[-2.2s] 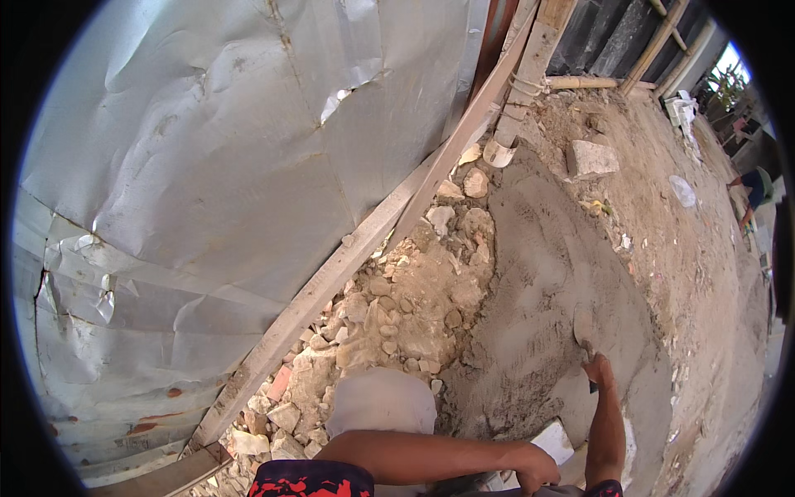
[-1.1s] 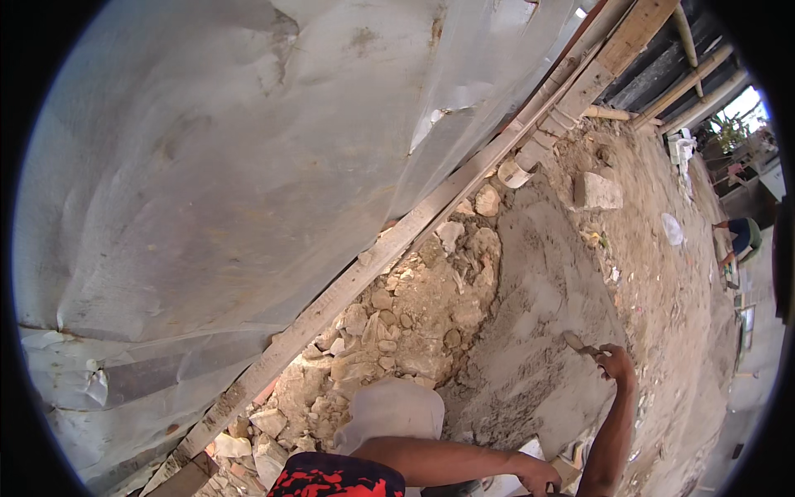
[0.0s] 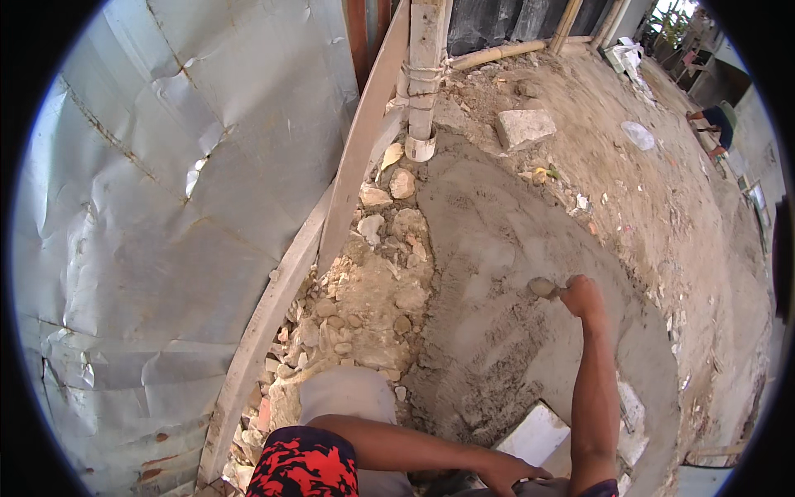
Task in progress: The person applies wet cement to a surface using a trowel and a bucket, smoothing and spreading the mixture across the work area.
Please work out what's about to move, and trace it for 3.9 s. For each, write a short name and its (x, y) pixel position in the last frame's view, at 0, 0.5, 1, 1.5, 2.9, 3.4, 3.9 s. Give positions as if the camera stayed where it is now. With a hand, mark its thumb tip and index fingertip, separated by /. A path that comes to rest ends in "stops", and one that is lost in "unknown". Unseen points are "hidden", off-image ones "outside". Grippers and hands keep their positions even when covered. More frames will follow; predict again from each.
left hand: outside/(551, 477) outside/(546, 483) outside/(538, 478) outside/(536, 480) stops

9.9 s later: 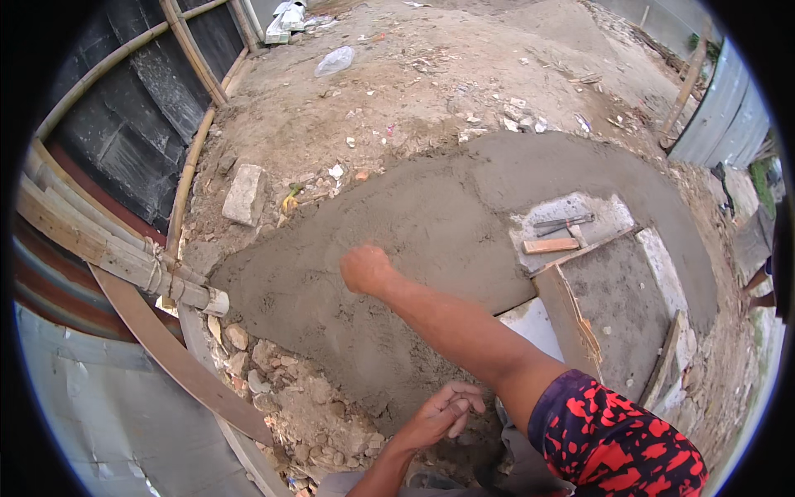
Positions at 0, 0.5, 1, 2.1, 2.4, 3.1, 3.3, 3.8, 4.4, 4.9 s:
left hand: (473, 410)/(480, 404) (496, 396)/(499, 383) (531, 465)/(529, 423) (496, 436)/(495, 406) (511, 437)/(510, 407) (514, 436)/(517, 403) (513, 436)/(518, 405) (518, 436)/(520, 402) stops
right hand: (356, 275)/(357, 275) (352, 276)/(353, 278) (358, 277)/(357, 277) (335, 286)/(334, 283) (347, 279)/(346, 277) (362, 274)/(361, 275) (364, 275)/(363, 276) (371, 271)/(370, 270) (369, 272)/(369, 269) (375, 276)/(377, 271)

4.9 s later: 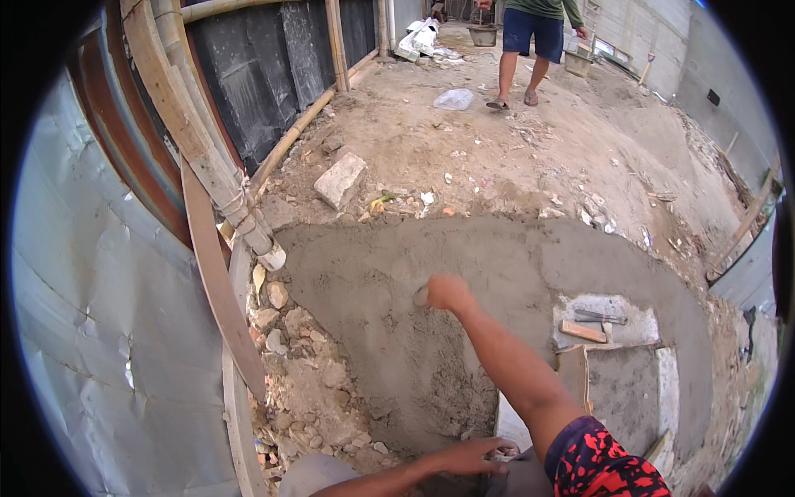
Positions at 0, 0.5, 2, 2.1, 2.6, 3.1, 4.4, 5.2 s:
cement trowel: (424, 296) (432, 293) (545, 312) (542, 302) (498, 256) (480, 272) (346, 273) (378, 266)
white cement bucket with wire handle: (482, 36) (482, 36) (482, 36) (482, 36) (420, 260) (402, 283) (314, 354) (305, 305)
left hand: (506, 470)/(515, 448) (520, 467)/(518, 443) (453, 387)/(451, 378) (437, 327)/(427, 314) (472, 224)/(465, 233) (378, 297)/(388, 291) (294, 391)/(294, 395) (279, 339)/(280, 342)
right hand: (437, 293)/(440, 291) (454, 294)/(461, 292) (529, 339)/(534, 333) (524, 323)/(529, 317) (481, 259)/(478, 257) (456, 284)/(456, 275) (345, 310)/(346, 286) (375, 303)/(379, 298)

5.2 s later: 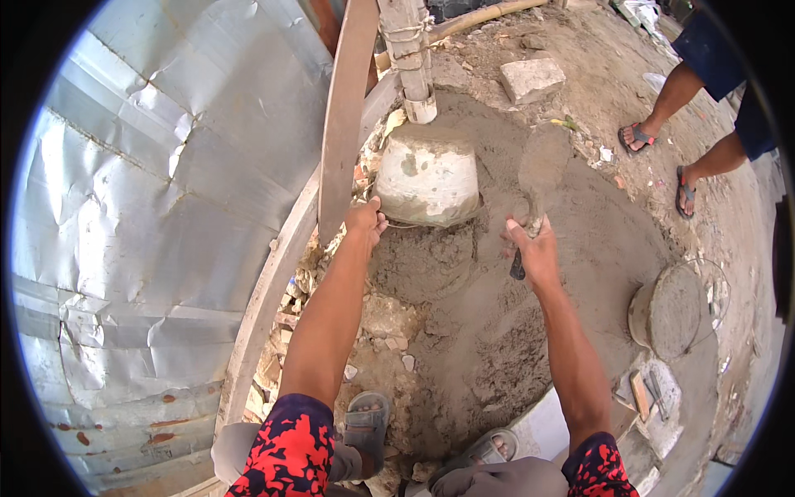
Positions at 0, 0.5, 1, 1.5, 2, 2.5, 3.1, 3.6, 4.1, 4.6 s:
cement trowel: (538, 186) (598, 123) (501, 116) (547, 102) (672, 253) (534, 241) (423, 209) (461, 219) (455, 199) (450, 193)
white cement bucket with wire handle: (427, 178) (426, 185) (416, 187) (444, 166) (580, 151) (606, 169) stops
left hand: (378, 197)/(377, 202) (375, 200)/(374, 205) (371, 201)/(369, 208) (386, 185)/(383, 187) (613, 180)/(617, 173) (451, 293)/(469, 270) (449, 418)/(456, 387) (452, 407)/(461, 380) (449, 424)/(461, 390) (454, 420)/(463, 390)
right hand: (512, 223)/(517, 220) (576, 174)/(580, 176) (494, 162)/(506, 158) (522, 155)/(536, 142) (636, 277)/(644, 277) (561, 287)/(567, 269) (443, 219)/(456, 213) (488, 235)/(502, 228) (478, 207)/(494, 198) (456, 212)/(469, 225)

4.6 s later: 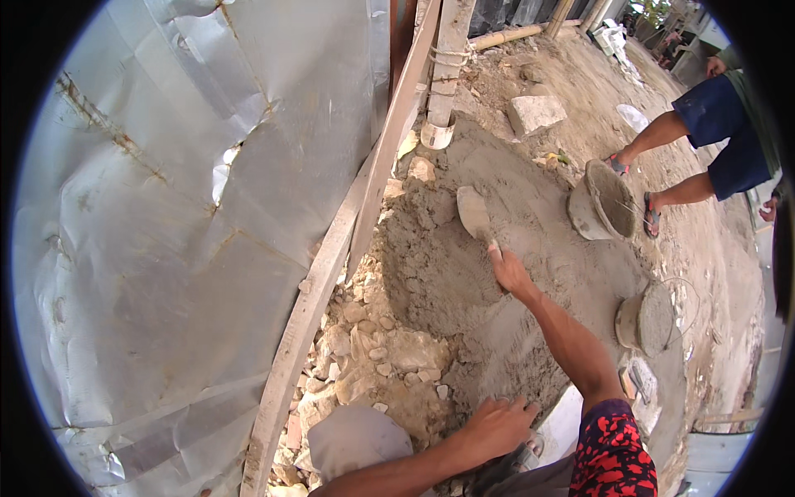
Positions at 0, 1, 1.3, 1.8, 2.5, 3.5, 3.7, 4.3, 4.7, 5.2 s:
cement trowel: (478, 224) (431, 197) (447, 166) (454, 243) (478, 289) (469, 294) (498, 316) (439, 229) (390, 285) (433, 283)
left hand: (534, 434)/(531, 408) (510, 394)/(501, 365) (452, 416)/(428, 381) (406, 430)/(388, 401) (410, 447)/(399, 417) (409, 448)/(399, 418) (415, 449)/(406, 419) (420, 443)/(409, 414) stops
right hand: (488, 244)/(494, 254) (459, 208)/(470, 202) (463, 170)/(471, 171) (476, 250)/(485, 260) (485, 304)/(480, 319) (480, 325)/(482, 339) (508, 337)/(500, 354) (457, 248)/(468, 251) (418, 284)/(434, 286) (454, 287)/(466, 289)

